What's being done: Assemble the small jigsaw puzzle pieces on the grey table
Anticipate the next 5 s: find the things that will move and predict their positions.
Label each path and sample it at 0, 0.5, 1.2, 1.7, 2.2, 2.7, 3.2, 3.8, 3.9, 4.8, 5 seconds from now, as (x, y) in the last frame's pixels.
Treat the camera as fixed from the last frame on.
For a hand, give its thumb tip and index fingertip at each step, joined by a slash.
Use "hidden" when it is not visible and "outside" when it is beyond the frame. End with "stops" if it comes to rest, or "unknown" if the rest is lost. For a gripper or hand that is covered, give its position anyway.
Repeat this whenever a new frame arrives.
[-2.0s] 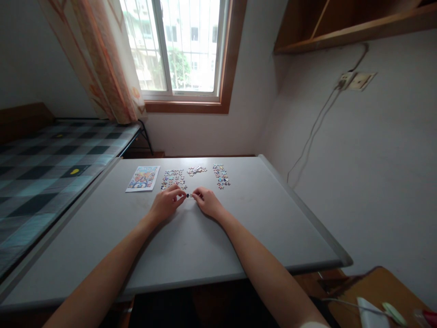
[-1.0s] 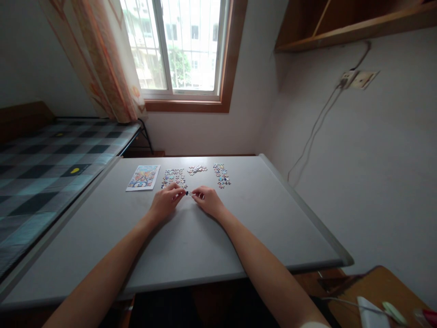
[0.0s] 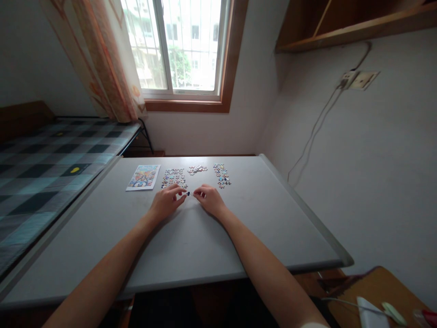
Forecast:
dark blue jigsaw piece: (188, 193) (186, 194) (187, 195) (194, 190) (231, 185) (229, 188) stops
right hand: (194, 195)/(193, 196) (194, 196)/(192, 197) (191, 199)/(191, 195) (198, 192)/(198, 191) (232, 186)/(232, 186) (233, 189)/(233, 188) (232, 187)/(231, 187) (231, 186)/(230, 186) stops

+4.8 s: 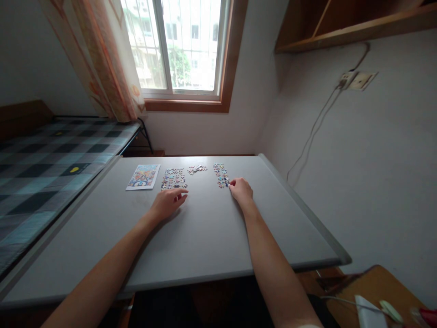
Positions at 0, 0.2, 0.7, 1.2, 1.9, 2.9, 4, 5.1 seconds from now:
pale green jigsaw piece: hidden hidden (192, 173) (192, 174) (196, 181) (199, 186) (201, 182) (189, 188)
left hand: (185, 196)/(187, 194) (185, 196)/(187, 194) (183, 195)/(175, 206) (184, 203)/(178, 212) (185, 202)/(177, 211) (186, 202)/(178, 212) (187, 203)/(177, 210) (185, 194)/(184, 188)
right hand: (231, 186)/(230, 185) (232, 185)/(228, 183) (199, 195)/(197, 192) (194, 184)/(190, 181) (195, 184)/(195, 183) (198, 188)/(201, 187) (200, 182)/(197, 182) (190, 188)/(189, 194)

